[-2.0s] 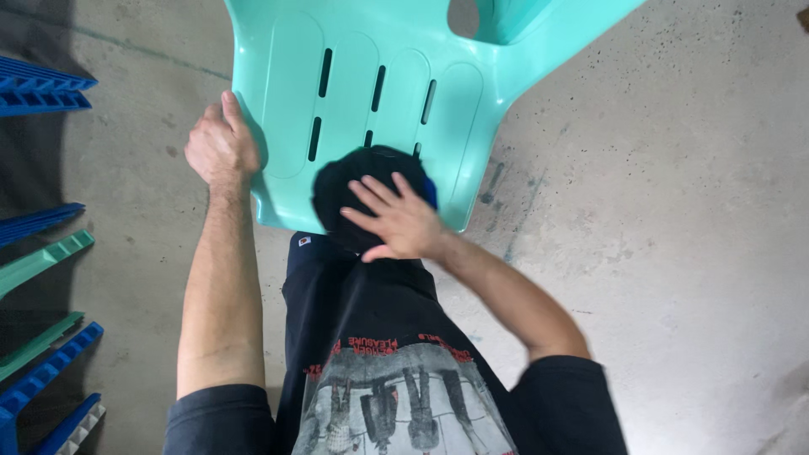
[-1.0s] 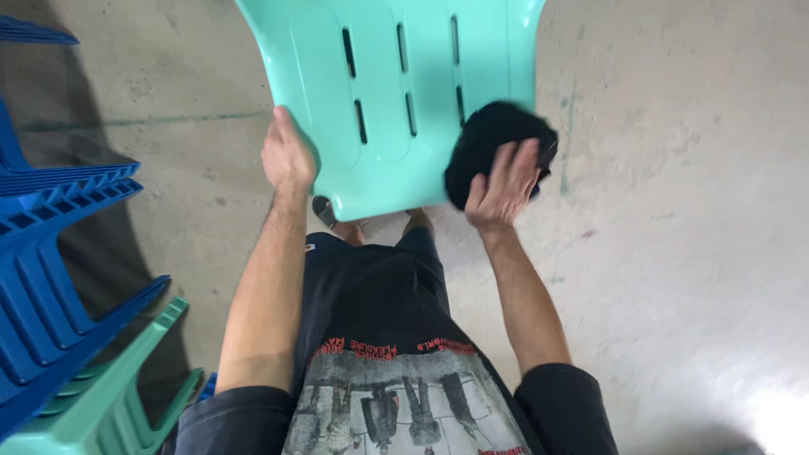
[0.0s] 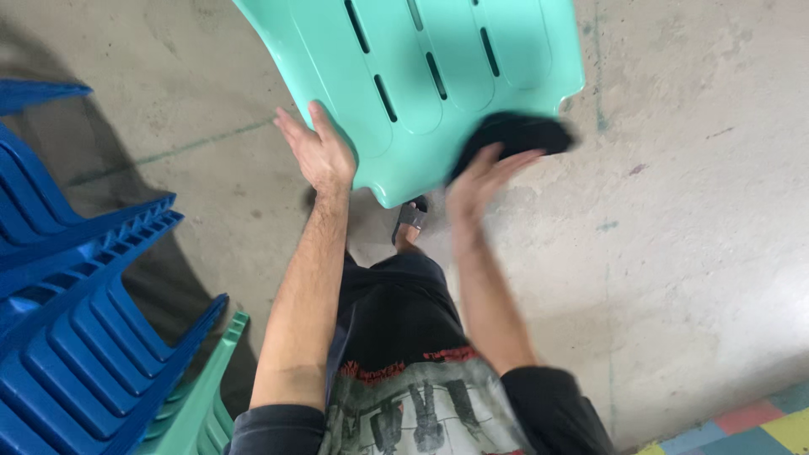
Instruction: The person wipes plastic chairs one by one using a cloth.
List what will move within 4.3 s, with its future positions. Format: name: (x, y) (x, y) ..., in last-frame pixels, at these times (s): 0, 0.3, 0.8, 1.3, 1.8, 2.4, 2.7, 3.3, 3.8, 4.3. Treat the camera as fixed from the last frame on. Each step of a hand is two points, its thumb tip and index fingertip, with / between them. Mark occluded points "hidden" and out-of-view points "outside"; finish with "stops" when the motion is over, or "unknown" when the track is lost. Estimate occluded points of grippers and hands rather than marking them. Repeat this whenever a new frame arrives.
black cloth: (508, 142) (480, 146) (423, 193) (411, 178) (440, 200) (423, 190) (479, 151) (499, 94) (410, 156) (391, 160)
left hand: (313, 106)/(284, 111) (320, 105)/(303, 102) (331, 108)/(310, 104) (326, 110)/(305, 107) (325, 116)/(305, 110) (328, 115)/(309, 110) (324, 117)/(306, 109) (312, 112)/(308, 103) (277, 193)/(305, 172) (297, 237)/(319, 219)
right hand: (506, 149)/(538, 150) (480, 143)/(511, 161) (454, 204)/(442, 176) (449, 187)/(454, 183) (461, 203)/(456, 181) (448, 187)/(462, 184) (465, 125)/(520, 147) (451, 87)/(503, 45) (365, 178)/(376, 116) (343, 184)/(362, 118)

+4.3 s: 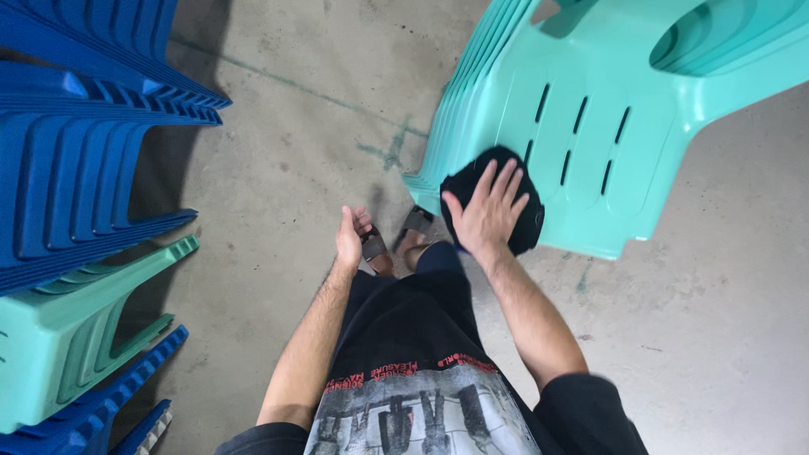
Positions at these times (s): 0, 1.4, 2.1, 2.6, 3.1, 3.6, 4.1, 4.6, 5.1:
black cloth: (493, 202) (525, 101) outside outside (803, 48) (609, 200) (581, 172) (571, 113) (575, 77)
left hand: (346, 209)/(365, 209) (476, 140)/(445, 121) (477, 130)/(446, 120) (476, 127)/(442, 120) (472, 125)/(447, 127) (472, 127)/(448, 133) (483, 122)/(456, 129) (485, 121)/(459, 119) (489, 121)/(460, 119)
right hand: (444, 194)/(494, 161) (493, 127)/(504, 76) outside outside (806, 45)/outside (580, 193)/(615, 160) (551, 161)/(591, 128) (544, 103)/(588, 74) (551, 66)/(602, 42)

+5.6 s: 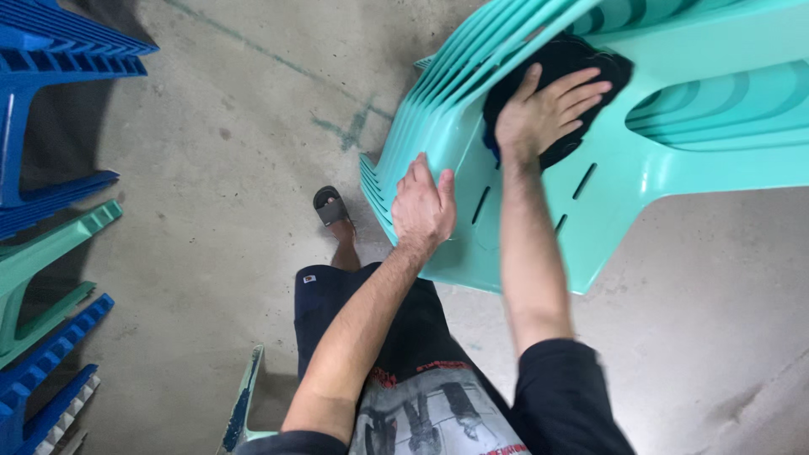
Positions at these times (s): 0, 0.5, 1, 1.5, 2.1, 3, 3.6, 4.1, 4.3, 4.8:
black cloth: (554, 99) (519, 114) (582, 178) (529, 261) (457, 246) (605, 148) (493, 176) (463, 167) (421, 205) (415, 172)
left hand: (448, 174)/(418, 155) (436, 180)/(399, 146) (437, 160)/(414, 145) (433, 157)/(414, 144) (421, 156)/(402, 149) (420, 154)/(400, 152) (408, 158)/(404, 158) (346, 172)/(361, 157) (378, 243)/(374, 197) (438, 178)/(410, 148)
right hand: (529, 78)/(586, 74) (496, 96)/(540, 82) (541, 171)/(588, 148) (488, 280)/(511, 236) (422, 284)/(442, 230) (561, 139)/(616, 117) (464, 166)/(514, 136) (438, 151)/(485, 142) (408, 208)/(432, 189) (472, 136)/(515, 120)

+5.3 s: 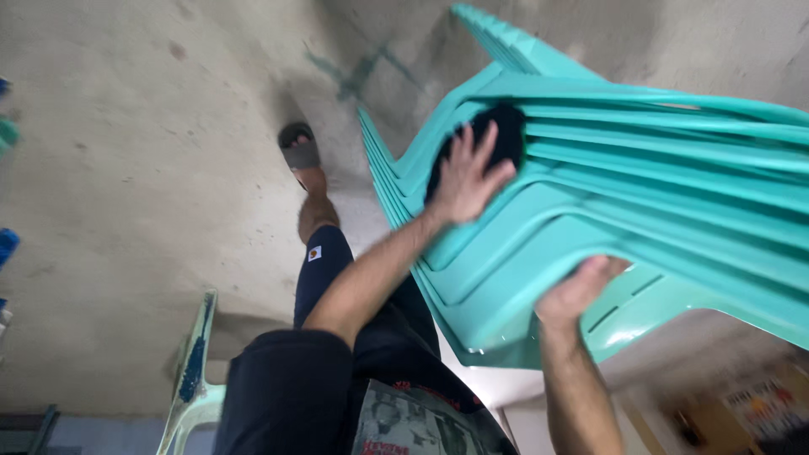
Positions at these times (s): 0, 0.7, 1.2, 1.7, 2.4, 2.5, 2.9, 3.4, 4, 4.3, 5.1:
black cloth: (478, 154) (444, 241) (464, 282) (464, 278) (521, 215) (495, 274) (499, 259) (468, 227) (388, 167) (437, 262) (438, 301)
left hand: (508, 174)/(484, 127) (467, 276)/(458, 220) (480, 326)/(474, 259) (514, 312)/(495, 237) (565, 270)/(539, 192) (542, 312)/(517, 231) (535, 306)/(518, 228) (513, 258)/(490, 194) (430, 159)/(405, 143) (461, 300)/(445, 251) (456, 332)/(446, 300)
right hand: (593, 252)/(590, 212) (602, 259)/(608, 214) (614, 266)/(609, 218) (574, 247)/(603, 230) (609, 255)/(616, 221) (607, 255)/(619, 221) (631, 277)/(639, 241) (604, 262)/(627, 228) (555, 251)/(609, 229) (564, 233)/(600, 215) (632, 243)/(665, 201)

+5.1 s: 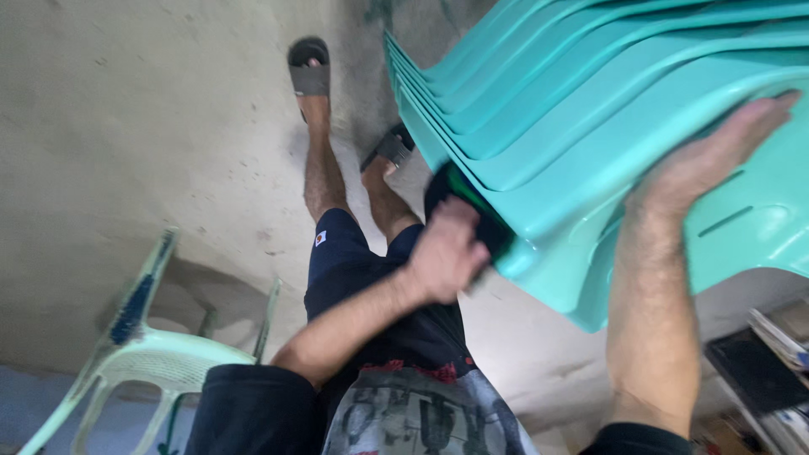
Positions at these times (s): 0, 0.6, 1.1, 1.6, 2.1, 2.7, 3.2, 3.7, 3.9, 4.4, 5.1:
black cloth: (465, 215) (498, 235) (549, 260) (702, 168) (621, 225) (515, 266) (471, 185) (454, 215) (514, 247) (537, 291) (481, 201)
left hand: (481, 254)/(474, 215) (521, 275)/(509, 228) (525, 361)/(540, 302) (483, 276)/(490, 237) (640, 253)/(624, 222) (592, 310)/(644, 289) (597, 306)/(650, 290) (609, 314)/(651, 291) (622, 317)/(649, 282) (621, 309)/(649, 275) (657, 321)/(674, 292)
right hand: (759, 114)/(790, 85) (759, 95)/(779, 60) (497, 284)/(537, 245) (662, 149)/(748, 131) (617, 195)/(657, 199) (527, 276)/(525, 251) (472, 195)/(479, 181) (464, 213)/(463, 206) (509, 252)/(507, 246) (540, 305)/(538, 277) (488, 205)/(482, 189)

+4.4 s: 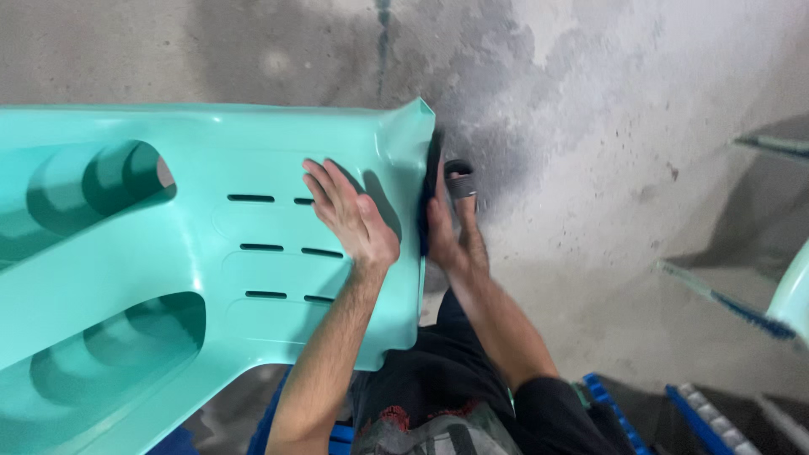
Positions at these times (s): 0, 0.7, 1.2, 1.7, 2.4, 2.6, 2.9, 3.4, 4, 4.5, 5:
black cloth: (431, 190) (440, 125) (438, 134) (424, 130) (413, 136) (424, 133) (429, 120) (298, 103) (401, 115) (426, 125) (346, 107)
left hand: (362, 199)/(322, 164) (337, 96)/(302, 79) (330, 101)/(306, 94) (332, 113)/(308, 98) (323, 121)/(302, 93) (328, 119)/(299, 94) (314, 116)/(273, 98) (230, 138)/(197, 156) (231, 117)/(200, 143) (252, 132)/(218, 155) (242, 127)/(225, 146)
right hand: (433, 206)/(426, 169) (436, 125)/(431, 128) (432, 132)/(427, 142) (437, 149)/(421, 124) (413, 164)/(411, 136) (416, 153)/(411, 130) (417, 113)/(419, 108) (306, 116)/(292, 115) (430, 111)/(403, 113) (431, 118)/(411, 120) (352, 112)/(332, 108)

